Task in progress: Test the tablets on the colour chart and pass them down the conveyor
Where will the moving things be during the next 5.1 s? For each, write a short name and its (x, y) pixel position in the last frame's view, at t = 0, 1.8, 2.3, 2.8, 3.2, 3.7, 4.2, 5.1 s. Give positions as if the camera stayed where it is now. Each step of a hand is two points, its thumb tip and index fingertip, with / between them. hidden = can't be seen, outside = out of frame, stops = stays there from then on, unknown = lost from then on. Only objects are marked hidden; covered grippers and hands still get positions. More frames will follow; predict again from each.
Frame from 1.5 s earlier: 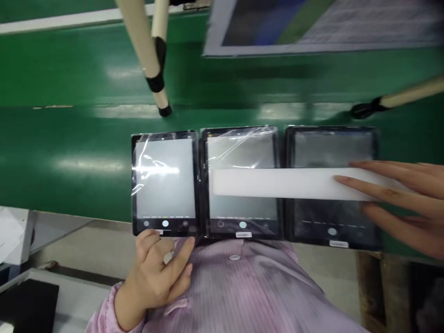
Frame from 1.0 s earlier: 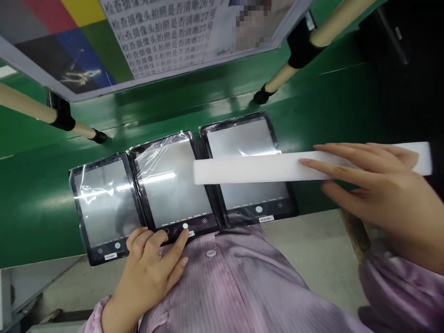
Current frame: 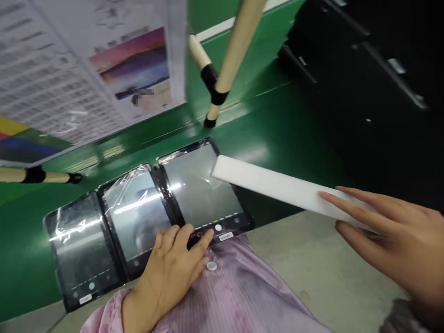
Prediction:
white foam strip: (312, 197) (282, 171) stops
black tablet in plastic film: (82, 250) (82, 250) (82, 250) (71, 264) outside (49, 293) (51, 288) (21, 329)
left hand: (201, 251)/(209, 232) (118, 296)/(119, 279) (81, 293)/(74, 276) (19, 319)/(42, 279) outside outside (115, 304)/outside outside
right hand: (335, 211)/(325, 192) (232, 216)/(234, 185) (230, 204)/(231, 185) (204, 221)/(203, 191) outside unknown

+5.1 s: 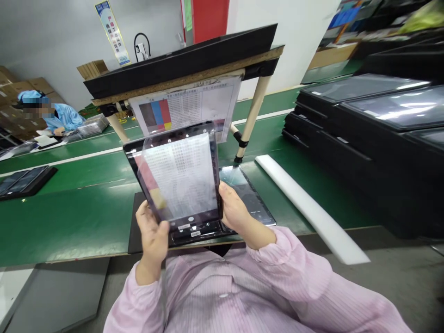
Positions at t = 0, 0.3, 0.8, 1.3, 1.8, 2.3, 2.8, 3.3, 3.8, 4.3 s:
black tablet in plastic film: (177, 180) (172, 199) (160, 212) (145, 219) (155, 223) (152, 221) (147, 219) (142, 221) stops
black tablet in plastic film: (201, 231) (201, 231) (201, 231) (201, 231) (201, 231) (201, 231) (191, 206) (194, 207) (199, 196) (181, 183)
left hand: (166, 217)/(146, 198) (144, 218)/(142, 204) (128, 230)/(128, 219) (122, 222)/(125, 217) (128, 237)/(134, 227) (126, 232)/(130, 226) (122, 219)/(128, 218) (169, 248)/(184, 252) (165, 236)/(163, 218) (178, 225)/(153, 206)
right hand: (218, 181)/(198, 179) (202, 194)/(192, 158) (183, 183)/(178, 159) (192, 170)/(195, 173) (162, 206)/(163, 176) (170, 196)/(173, 176) (189, 166)/(196, 171) (202, 173)/(210, 162) (235, 145)/(217, 146) (219, 147)/(207, 168)

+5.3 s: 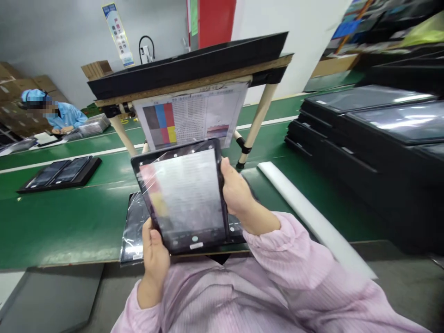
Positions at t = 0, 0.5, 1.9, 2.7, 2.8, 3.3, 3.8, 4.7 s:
black tablet in plastic film: (184, 197) (196, 213) (207, 241) stops
black tablet in plastic film: (237, 222) (237, 222) (265, 209) (197, 182) (197, 182) (197, 182) (195, 181) (193, 187)
left hand: (156, 226)/(152, 212) (161, 227)/(160, 213) (223, 225)/(213, 209) (194, 222)/(152, 201) (195, 223)/(152, 202) (197, 224)/(153, 203) (199, 224)/(153, 204) (195, 227)/(152, 212)
right hand: (223, 156)/(201, 155) (223, 157)/(217, 175) (262, 181)/(265, 160) (238, 152)/(212, 157) (237, 151)/(214, 154) (235, 150)/(209, 155) (236, 150)/(213, 154) (231, 165)/(210, 169)

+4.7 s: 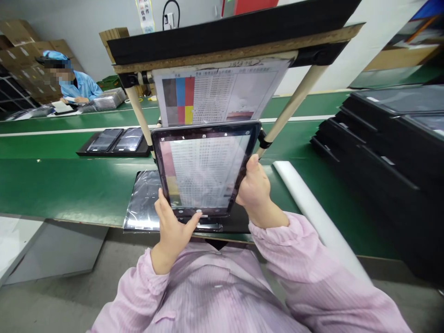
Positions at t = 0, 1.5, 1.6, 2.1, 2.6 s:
black tablet in plastic film: (204, 171) (242, 197) stops
left hand: (199, 210)/(160, 188) (214, 191)/(210, 179) (207, 194)/(206, 181) (188, 198)/(190, 190) (156, 199)/(156, 195)
right hand: (253, 152)/(225, 155) (264, 182)/(249, 187) (250, 192)/(238, 192) (263, 189)/(249, 187) (263, 195)/(252, 193)

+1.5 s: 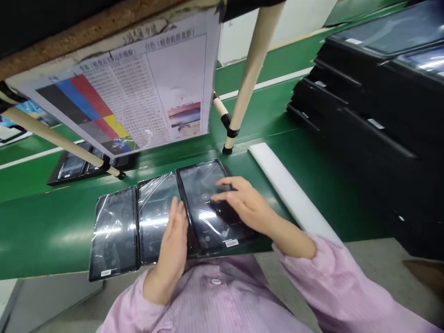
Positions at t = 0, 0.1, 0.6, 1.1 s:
left hand: (171, 218)/(169, 198) (161, 227)/(160, 205) (152, 224)/(155, 211) (115, 236)/(118, 227)
right hand: (226, 192)/(214, 196) (215, 203)/(205, 202) (228, 197)/(216, 194) (231, 202)/(221, 199)

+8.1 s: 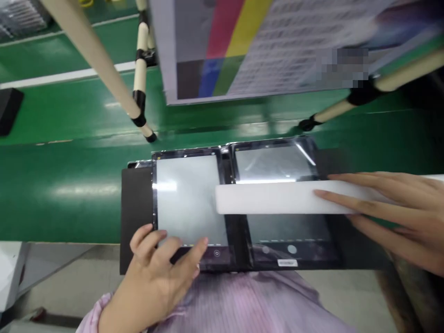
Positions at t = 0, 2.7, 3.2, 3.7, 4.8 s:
white foam strip: (333, 197) hidden hidden (432, 220) (432, 220)
black tablet in plastic film: (192, 208) (211, 228) (272, 323) (265, 206) (267, 259)
left hand: (189, 257)/(205, 245) (165, 259)/(165, 221) unknown

